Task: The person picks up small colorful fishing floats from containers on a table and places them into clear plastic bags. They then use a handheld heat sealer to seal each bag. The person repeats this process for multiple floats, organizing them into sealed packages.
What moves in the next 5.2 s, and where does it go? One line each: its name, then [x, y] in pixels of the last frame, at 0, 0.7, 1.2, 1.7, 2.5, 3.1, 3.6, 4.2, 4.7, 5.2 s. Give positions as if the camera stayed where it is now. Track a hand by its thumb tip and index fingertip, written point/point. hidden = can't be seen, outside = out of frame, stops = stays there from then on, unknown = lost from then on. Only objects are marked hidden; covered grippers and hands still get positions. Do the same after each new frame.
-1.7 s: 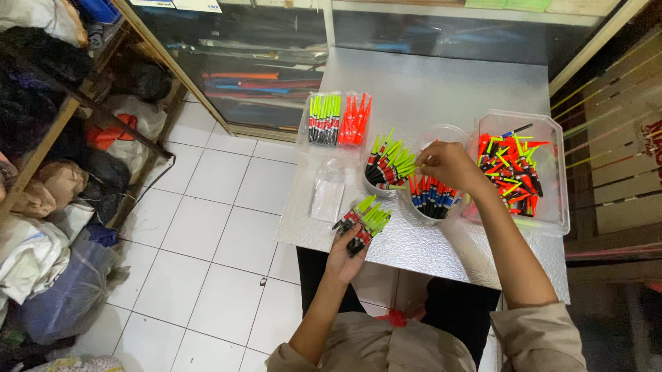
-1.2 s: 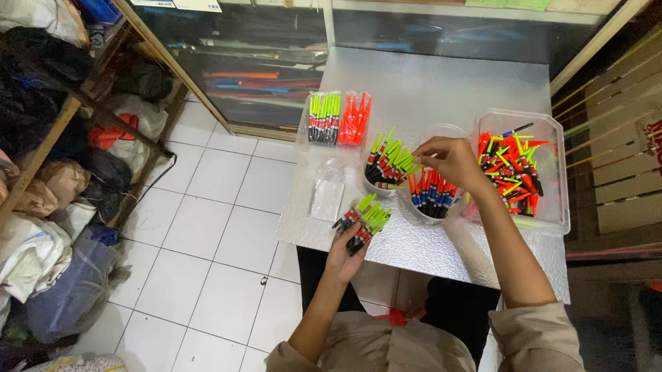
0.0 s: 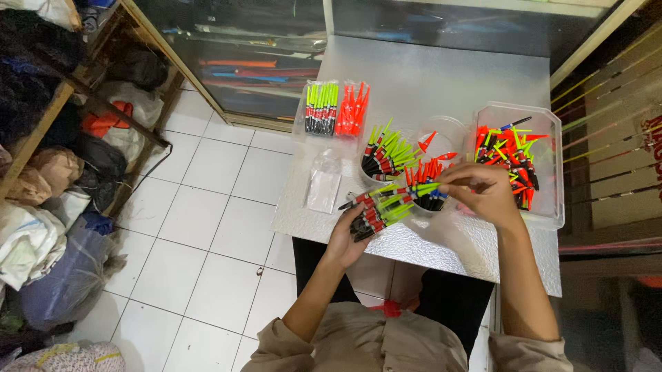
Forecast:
clear plastic bag of green-tipped floats: [376, 216] [384, 216] [368, 220] [362, 216] [362, 215] [372, 218] [376, 218] [371, 217] [362, 214] [359, 211]
few green-tipped fishing floats: [403, 192] [381, 200] hidden hidden hidden hidden hidden hidden hidden hidden
few green-tipped fishing floats: hidden hidden hidden [391, 169] [406, 167] [397, 198] [377, 202] hidden hidden hidden
left hand: [368, 199]/[365, 206] [374, 202]/[378, 200] [360, 205]/[361, 204] [338, 199]/[356, 199] [339, 201]/[355, 194] [348, 202]/[366, 193] [354, 201]/[371, 194] [356, 202]/[372, 193] [344, 200]/[357, 194] [342, 197]/[353, 191]
right hand: [439, 191]/[443, 182] [411, 206]/[408, 200] [427, 169]/[425, 159] [415, 162]/[412, 154] [432, 166]/[434, 155] [426, 194]/[428, 183] [402, 200]/[401, 189] [394, 200]/[385, 177] [428, 160]/[429, 150] [418, 156]/[415, 150]

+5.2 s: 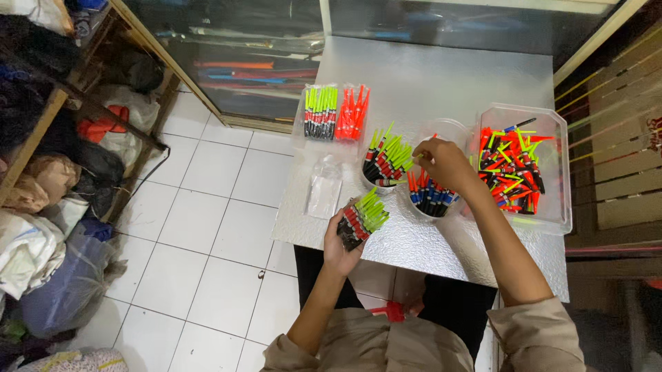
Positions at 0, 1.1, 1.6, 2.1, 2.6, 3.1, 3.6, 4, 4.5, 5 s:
clear plastic bag of green-tipped floats: [360, 220] [370, 224] [371, 222] [379, 225] [376, 223] [366, 224] [359, 221] [363, 220] [367, 219] [373, 219]
few green-tipped fishing floats: hidden [415, 201] [410, 202] [379, 215] hidden hidden hidden hidden hidden hidden
few green-tipped fishing floats: hidden hidden hidden hidden hidden hidden [390, 171] [391, 172] [405, 166] [429, 198]
left hand: [342, 207]/[353, 200] [347, 211]/[365, 200] [347, 212]/[363, 198] [360, 213]/[372, 201] [360, 211]/[370, 199] [350, 214]/[361, 203] [343, 212]/[352, 201] [348, 209]/[357, 199] [350, 207]/[360, 196] [357, 208]/[369, 195]
right hand: [419, 162]/[415, 156] [451, 201]/[451, 193] [444, 196]/[443, 191] [407, 205]/[406, 194] [394, 211]/[392, 199] [415, 185]/[415, 170] [417, 174]/[411, 172] [419, 173]/[412, 169] [434, 164]/[428, 157] [461, 194]/[460, 185]

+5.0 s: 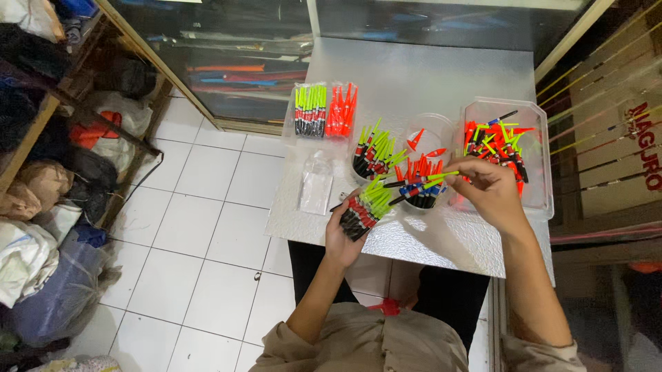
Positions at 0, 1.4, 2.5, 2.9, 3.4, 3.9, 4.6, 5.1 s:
clear plastic bag of green-tipped floats: [364, 211] [375, 213] [367, 214] [354, 211] [353, 204] [355, 204] [359, 205] [374, 212]
few green-tipped fishing floats: [416, 186] [372, 200] hidden hidden hidden hidden hidden hidden
green-tipped fishing float: hidden hidden hidden hidden hidden hidden [403, 154] [410, 191]
left hand: [348, 200]/[359, 187] [361, 202]/[370, 189] [358, 205]/[361, 195] [341, 198]/[348, 197] [340, 192]/[346, 192] [343, 193]/[350, 188] [347, 197]/[352, 187] [357, 200]/[368, 191]
right hand: [446, 181]/[445, 172] [408, 203]/[403, 195] [392, 202]/[384, 174] [400, 146]/[398, 142] [386, 147]/[389, 142] [390, 149]/[389, 143] [430, 136]/[441, 133] [440, 175]/[456, 172]

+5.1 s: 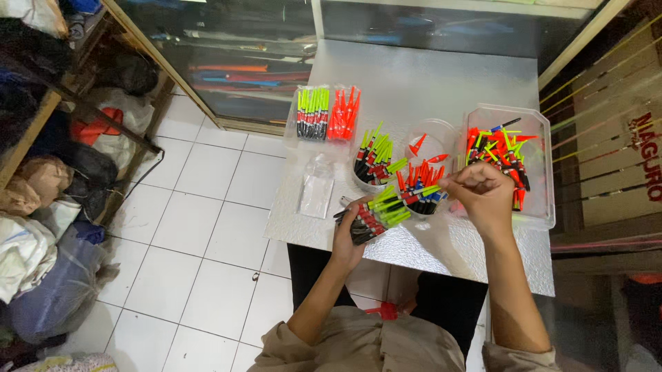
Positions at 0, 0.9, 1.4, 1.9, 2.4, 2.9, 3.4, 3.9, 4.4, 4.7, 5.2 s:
clear plastic bag of green-tipped floats: [373, 218] [376, 214] [381, 208] [394, 210] [394, 215] [392, 217] [394, 222] [406, 224] stops
left hand: [357, 206]/[368, 197] [362, 200]/[371, 194] [363, 195]/[373, 194] [379, 218]/[375, 189] [389, 222]/[387, 204] [385, 212]/[389, 202] [389, 212]/[392, 209] [402, 217]/[400, 213] [395, 219]/[400, 201] [402, 209]/[406, 197] [401, 201]/[403, 191]
right hand: [440, 184]/[457, 180] [389, 195]/[395, 190] [376, 221]/[398, 177] [390, 223]/[401, 183] [403, 226]/[400, 199] [403, 218]/[403, 210] [412, 214]/[403, 214] [424, 218]/[418, 221] [422, 217]/[420, 202] [431, 214]/[435, 201] [404, 232]/[412, 205]

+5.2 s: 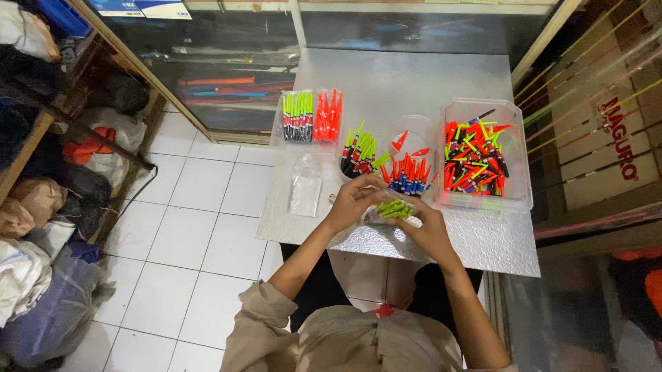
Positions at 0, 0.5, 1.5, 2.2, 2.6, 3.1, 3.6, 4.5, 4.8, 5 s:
left hand: [384, 193]/[386, 182] [394, 216]/[391, 198] [391, 218]/[384, 200] [389, 203]/[388, 187] [385, 192]/[390, 188] [382, 186]/[387, 184] [385, 189]/[388, 195] [380, 199]/[378, 197] [386, 201]/[387, 199] [386, 198]/[390, 187]
right hand: [389, 223]/[396, 197] [391, 203]/[400, 183] [389, 209]/[394, 192] [396, 200]/[397, 191] [404, 198]/[406, 191] [410, 201]/[404, 196] [413, 204]/[404, 205] [413, 209]/[414, 210] [415, 211]/[418, 210] [416, 209]/[417, 188]

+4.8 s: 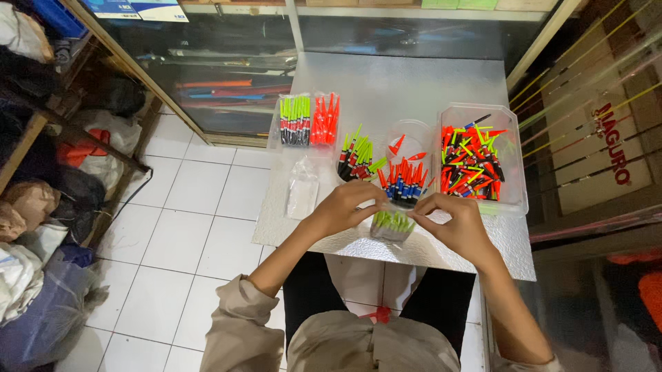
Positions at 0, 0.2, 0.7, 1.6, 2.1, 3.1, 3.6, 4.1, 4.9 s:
left hand: [384, 207]/[384, 205] [383, 204]/[388, 193] [382, 192]/[385, 187] [384, 190]/[392, 186] [385, 193]/[398, 193] [386, 193]/[394, 197] [392, 199]/[394, 200] [399, 205]/[401, 177] [389, 194]/[401, 195]
right hand: [412, 216]/[416, 216] [413, 215]/[414, 193] [415, 203]/[417, 198] [417, 199]/[412, 191] [421, 201]/[417, 196] [420, 203]/[414, 198] [425, 202]/[419, 200] [415, 202]/[417, 189] [421, 204]/[416, 201]

